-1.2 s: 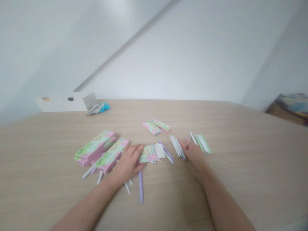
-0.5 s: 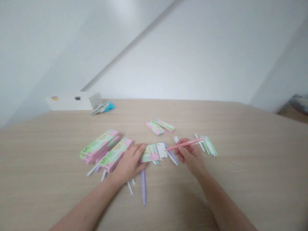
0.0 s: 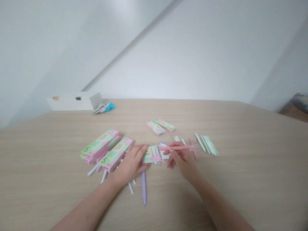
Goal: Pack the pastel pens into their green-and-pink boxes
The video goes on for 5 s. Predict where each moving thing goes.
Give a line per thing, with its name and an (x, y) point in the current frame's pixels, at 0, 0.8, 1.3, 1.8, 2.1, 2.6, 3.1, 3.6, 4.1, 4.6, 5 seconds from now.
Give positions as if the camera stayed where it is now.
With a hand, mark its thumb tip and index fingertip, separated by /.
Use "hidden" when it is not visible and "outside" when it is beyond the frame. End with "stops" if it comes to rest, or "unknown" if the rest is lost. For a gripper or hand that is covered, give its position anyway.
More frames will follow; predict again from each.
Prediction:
pink pen: (177, 148) (168, 149) (163, 150) (162, 151) hidden hidden hidden hidden hidden hidden hidden
right hand: (170, 148)/(168, 148) (169, 150)/(168, 147) (168, 150)/(166, 147) (167, 153)/(163, 150) (168, 155)/(164, 152) (170, 161)/(165, 158) (167, 156)/(164, 157) (167, 156)/(164, 155) (166, 159)/(163, 156) (167, 157)/(162, 158) (166, 157)/(164, 151)

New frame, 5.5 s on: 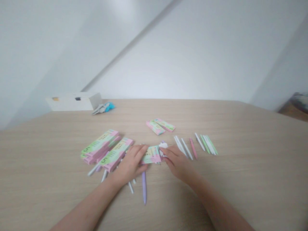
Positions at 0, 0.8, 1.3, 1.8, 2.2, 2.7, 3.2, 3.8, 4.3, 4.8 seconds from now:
left hand: (145, 163)/(149, 146) (145, 162)/(148, 145) (145, 163)/(150, 145) (142, 165)/(155, 150) (143, 165)/(157, 153) (144, 165)/(156, 151) (145, 165)/(155, 148) stops
right hand: (166, 158)/(158, 149) (175, 156)/(171, 151) (166, 156)/(162, 156) (163, 161)/(159, 164) (162, 162)/(161, 160) (163, 163)/(157, 151) (164, 157)/(156, 150) (162, 159)/(156, 148) (163, 157)/(157, 148) (161, 161)/(158, 146)

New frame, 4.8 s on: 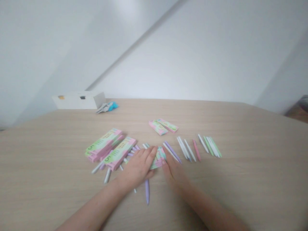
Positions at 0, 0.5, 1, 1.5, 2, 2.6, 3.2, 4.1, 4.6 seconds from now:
green-and-pink pen box: (157, 158) (158, 158) (158, 160) (158, 159) (156, 158) (151, 151) (127, 140) (127, 142) (129, 142)
left hand: (151, 167)/(158, 149) (151, 168)/(158, 148) (151, 168)/(160, 149) (152, 167)/(160, 148) (151, 166)/(160, 148) (146, 161)/(150, 142) (128, 145)/(126, 134) (128, 151)/(125, 139) (129, 149)/(127, 138)
right hand: (164, 162)/(162, 146) (165, 159)/(161, 145) (168, 157)/(161, 147) (166, 161)/(161, 146) (163, 162)/(161, 145) (161, 165)/(159, 148) (163, 163)/(158, 157) stops

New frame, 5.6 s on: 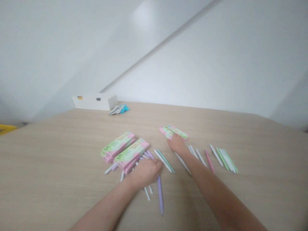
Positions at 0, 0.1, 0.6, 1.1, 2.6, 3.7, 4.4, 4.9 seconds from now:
green-and-pink pen box: (167, 133) (167, 133) (166, 134) (162, 135) (166, 154) (157, 143) (160, 144) (164, 149)
white pen: (163, 161) (163, 161) (163, 161) (163, 161) hidden (166, 164) (167, 166) (186, 158)
left hand: (158, 168)/(157, 170) (159, 168)/(157, 170) (159, 168)/(157, 169) (161, 159)/(159, 149) (169, 171)/(166, 151) (159, 155)/(152, 140) (160, 157)/(153, 141) (161, 161)/(156, 144)
right hand: (169, 139)/(172, 137) (168, 138)/(172, 137) (170, 141)/(175, 137) (169, 147)/(171, 142) (167, 177)/(166, 164) (175, 169)/(174, 169) (173, 170)/(173, 171) (180, 161)/(181, 158)

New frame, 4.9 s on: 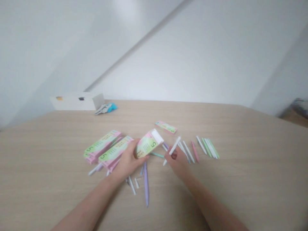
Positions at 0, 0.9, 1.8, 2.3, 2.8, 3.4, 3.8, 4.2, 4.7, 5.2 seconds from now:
green-and-pink pen box: (148, 144) (151, 151) (151, 150) (151, 150) (150, 144) (151, 146) (151, 147) (151, 149) stops
white pen: (172, 150) (180, 146) (167, 150) (165, 152) hidden hidden hidden hidden hidden hidden
white pen: (165, 148) (165, 148) (165, 148) (165, 148) (165, 148) (167, 154) (171, 149) (184, 148) (181, 146) (169, 148)
left hand: (147, 155)/(142, 140) (147, 160)/(147, 146) (147, 158)/(147, 144) (146, 159)/(147, 144) (149, 156)/(145, 141) (149, 158)/(146, 142) (149, 158)/(146, 142) (148, 159)/(146, 144) stops
right hand: (166, 154)/(167, 151) (180, 146)/(187, 140) (174, 149)/(169, 145) (169, 152)/(167, 151) (173, 153)/(169, 152) (170, 158)/(169, 154) (172, 156)/(171, 153) (186, 142)/(186, 138) (181, 146)/(192, 136) (176, 148)/(175, 141)

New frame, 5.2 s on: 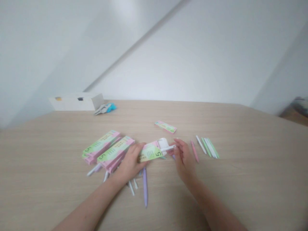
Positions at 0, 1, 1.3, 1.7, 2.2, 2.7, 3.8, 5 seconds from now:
white pen: (187, 150) (187, 150) (187, 150) (187, 150) (184, 147) (184, 145) hidden (164, 149)
right hand: (175, 148)/(174, 141) (168, 152)/(164, 151) (183, 141)/(181, 140) (189, 146)/(187, 148) (189, 151)/(188, 152) (183, 143)/(184, 137) (186, 142)/(189, 135) (169, 151)/(167, 149)

